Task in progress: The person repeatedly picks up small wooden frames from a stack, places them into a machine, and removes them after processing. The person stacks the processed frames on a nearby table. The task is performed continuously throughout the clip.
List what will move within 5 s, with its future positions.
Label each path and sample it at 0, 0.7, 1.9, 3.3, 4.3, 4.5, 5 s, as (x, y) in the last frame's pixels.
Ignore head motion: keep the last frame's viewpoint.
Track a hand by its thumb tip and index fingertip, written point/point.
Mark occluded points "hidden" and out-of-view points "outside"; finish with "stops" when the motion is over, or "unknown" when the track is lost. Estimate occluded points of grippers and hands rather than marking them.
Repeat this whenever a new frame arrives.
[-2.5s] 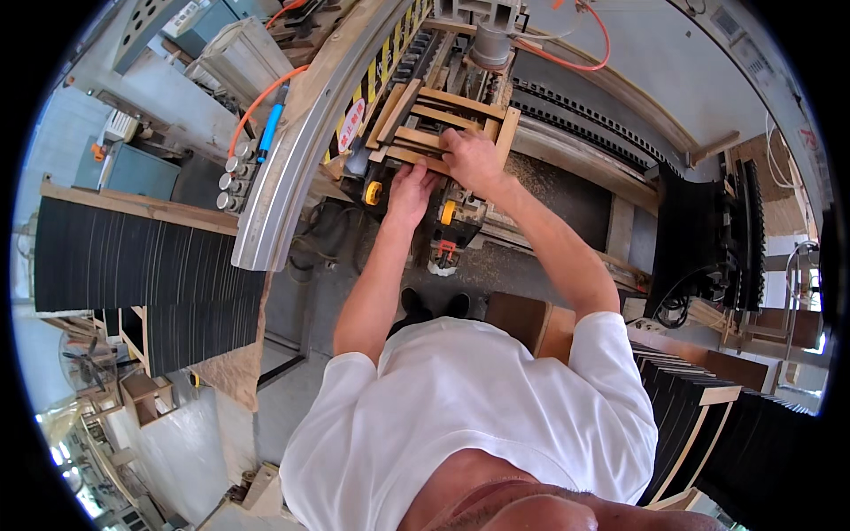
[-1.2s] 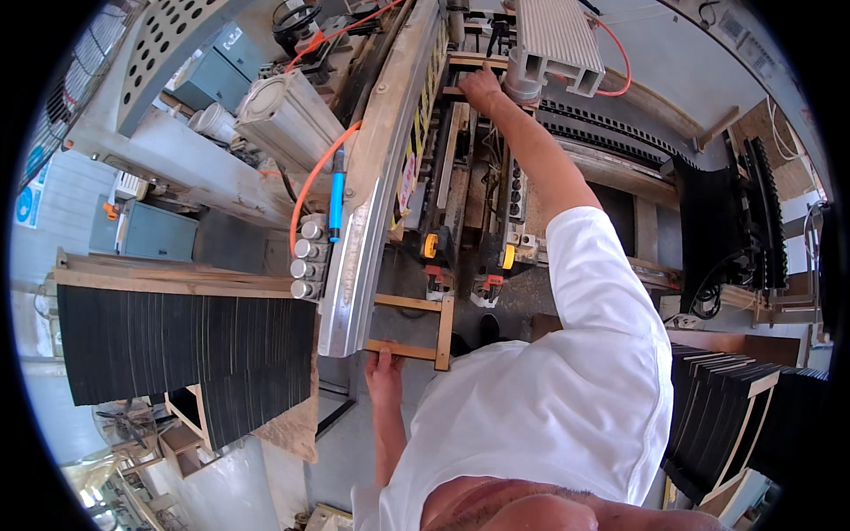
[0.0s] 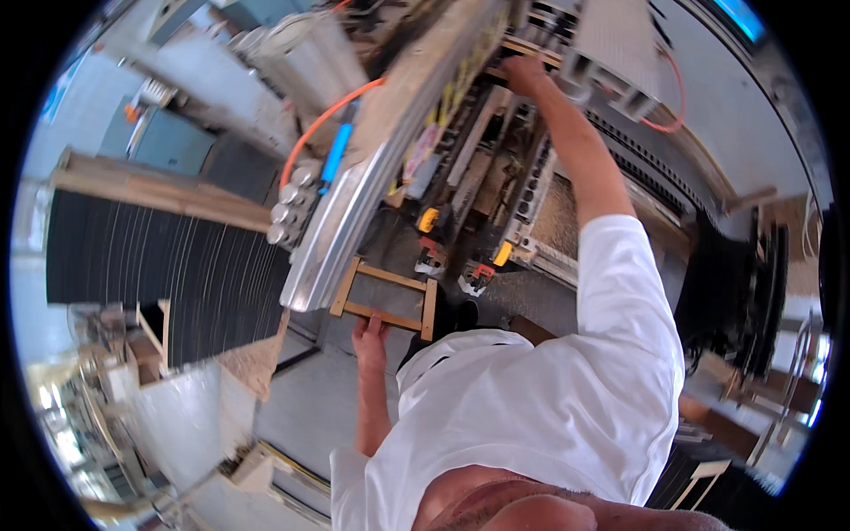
small wooden frame: (386, 297) (259, 347) (149, 325) stops
small wooden frame: (526, 60) (537, 64) (529, 75) (529, 75) (507, 152) (497, 165) (486, 243)
small wooden frame: (699, 489) (699, 489) (699, 489) (656, 422) (542, 163) (513, 156) (513, 123)
left hand: (375, 316)/(376, 309) (251, 387)/(251, 374) (227, 350)/(235, 340) (514, 109)/(517, 118) (495, 177)/(501, 171) (487, 187)/(495, 179) (450, 262)/(453, 247)
right hand: (511, 76)/(506, 71) (529, 76)/(527, 69) (443, 353)/(444, 342) (599, 489)/(611, 491) (542, 208)/(543, 195) (515, 195)/(516, 179) (510, 149)/(508, 137)

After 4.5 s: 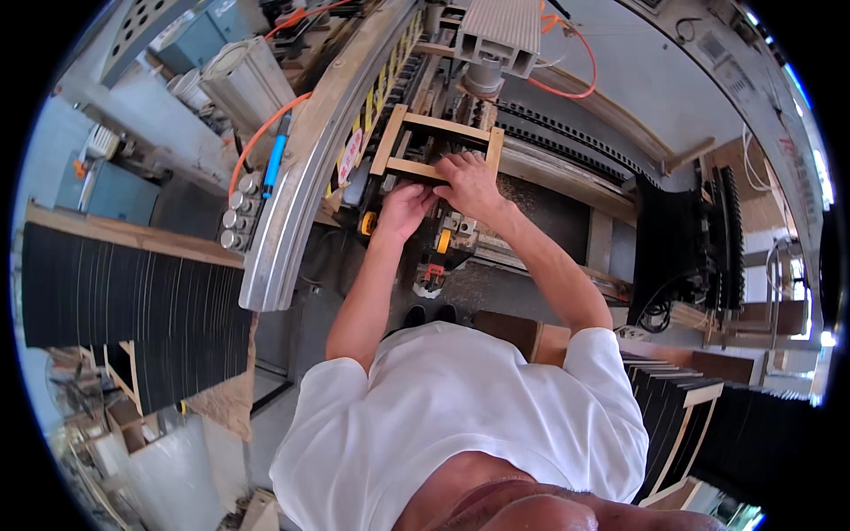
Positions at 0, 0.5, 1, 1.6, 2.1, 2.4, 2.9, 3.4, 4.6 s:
small wooden frame: (420, 157) (420, 229) (365, 295) (341, 293) (355, 292) (354, 303) (300, 332) (165, 417) (118, 372)
small wooden frame: (437, 150) (436, 121) (442, 89) (438, 70) (427, 68) (438, 62) (436, 66) (447, 56) (447, 69)
left hand: (418, 184)/(424, 175) (395, 259)/(396, 246) (350, 326)/(348, 312) (328, 320)/(327, 311) (347, 318)/(343, 311) (352, 323)/(351, 317) (305, 354)/(299, 343) (164, 455)/(160, 444) (140, 360)/(125, 351)
right hand: (444, 185)/(442, 169) (434, 146)/(431, 134) (431, 107)/(429, 97) (437, 78)/(434, 76) (431, 78)/(424, 78) (433, 84)/(427, 83) (436, 78)/(432, 74) (438, 71)/(434, 61) (394, 341)/(392, 328)

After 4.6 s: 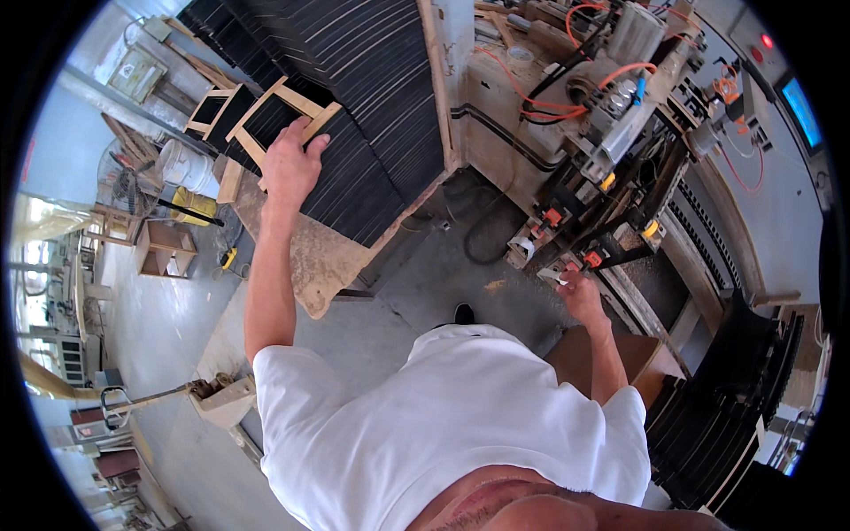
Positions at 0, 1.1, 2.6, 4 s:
small wooden frame: (681, 110) (681, 110) (669, 158) (576, 218)
small wooden frame: (738, 467) (738, 467) (674, 162) (670, 114)
left hand: (324, 135)/(308, 118) (498, 150)/(489, 133) (649, 180)/(652, 175) (530, 238)/(528, 232)
right hand: (561, 289)/(564, 278) (729, 462)/(740, 465) (669, 185)/(671, 178) (665, 126)/(662, 121)

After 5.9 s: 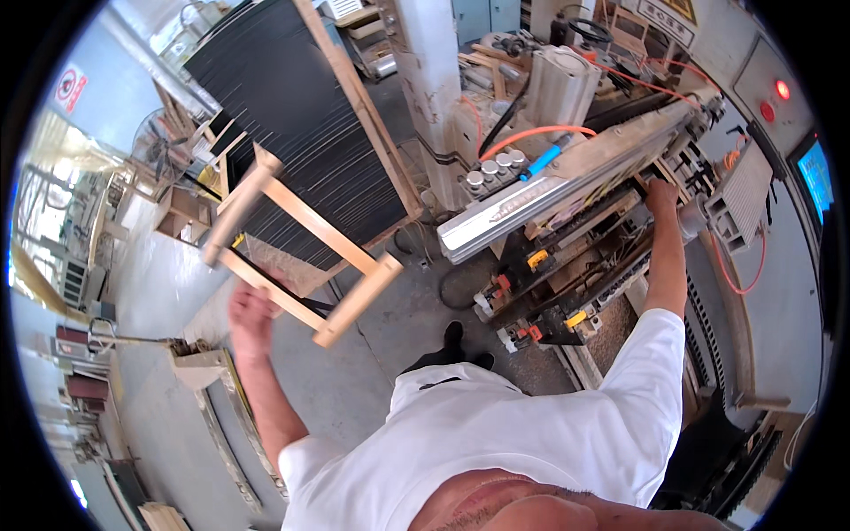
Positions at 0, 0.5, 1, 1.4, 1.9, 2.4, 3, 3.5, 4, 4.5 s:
small wooden frame: (303, 247) (192, 49) (245, 14) (219, 26) (220, 19) hidden hidden hidden hidden hidden
small wooden frame: (664, 186) (660, 193) (660, 193) (660, 193) (660, 193) (660, 193) (660, 193) (649, 194) (615, 234) (590, 266)
small wooden frame: outside outside outside outside outside outside outside (633, 450) (649, 274) (629, 239)
left hand: (268, 291)/(269, 271) (149, 86)/(160, 78) (173, 44)/(195, 43) (204, 41)/(200, 43) (213, 44)/(189, 47) (221, 159)/(239, 143) (613, 237)/(611, 241) (644, 184)/(633, 191) (597, 248)/(599, 246) (567, 264)/(573, 259)
right hand: (654, 195)/(653, 191) (602, 219)/(608, 205) (520, 336)/(530, 326) (492, 346)/(502, 340) (497, 391)/(504, 387) (544, 505)/(563, 506) outside (584, 481)/(602, 476) (627, 301)/(632, 292) (614, 256)/(622, 248)

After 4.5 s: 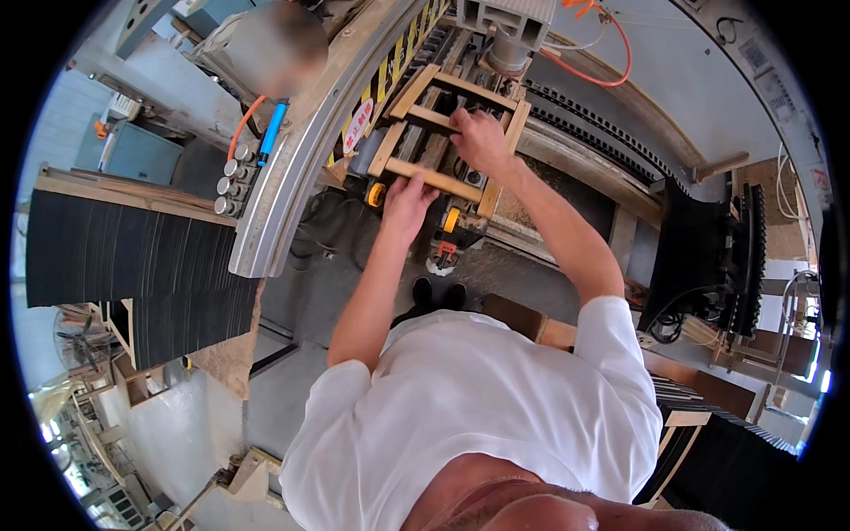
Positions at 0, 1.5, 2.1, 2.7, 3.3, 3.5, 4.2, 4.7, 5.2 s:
small wooden frame: (432, 166) (342, 280) (342, 287) (295, 311) (123, 364) (120, 321) (114, 326) (117, 318) (116, 330)
small wooden frame: (460, 112) (472, 44) (469, 41) (471, 40) (466, 50) stops
left hand: (414, 178)/(419, 167) (316, 293)/(318, 286) (332, 305)/(333, 299) (290, 342)/(287, 331) (119, 399)/(118, 386) (109, 346)/(111, 340) (137, 317)/(122, 306) (146, 312)/(120, 294) (256, 285)/(249, 266)
right hand: (456, 138)/(457, 125) (471, 56)/(465, 52) (462, 58)/(455, 53) (462, 53)/(459, 48) (388, 116)/(383, 102) (376, 238)/(373, 224) (384, 326)/(386, 311) (432, 354)/(435, 340) (610, 453)/(630, 454)

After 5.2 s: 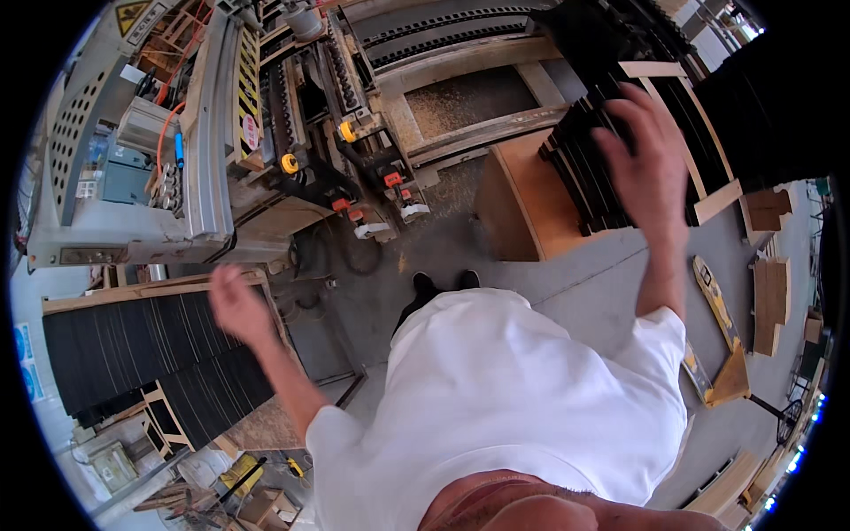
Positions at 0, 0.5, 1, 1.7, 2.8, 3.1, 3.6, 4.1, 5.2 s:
small wooden frame: (282, 42) (282, 42) (295, 53) (289, 94) (294, 224) (301, 239) (316, 251) (325, 260) (177, 448)
small wooden frame: (684, 135) (666, 92) (434, 44) (303, 80) (284, 41) (289, 39) (282, 45) (282, 40) (247, 64)
left hand: (232, 270)/(223, 265) (299, 72)/(308, 77) (296, 59)/(299, 68) (306, 115)/(309, 109) (300, 264)/(301, 258) (304, 274)/(305, 269) (323, 278)/(323, 274) (341, 281)/(341, 280) (192, 478)/(190, 470)
right hand: (611, 136)/(619, 110) (671, 134)/(677, 120) (446, 88)/(439, 72) (318, 97)/(311, 88) (293, 51)/(287, 51) (297, 48)/(290, 49) (290, 53)/(293, 51) (291, 54)/(285, 55) (260, 97)/(258, 91)

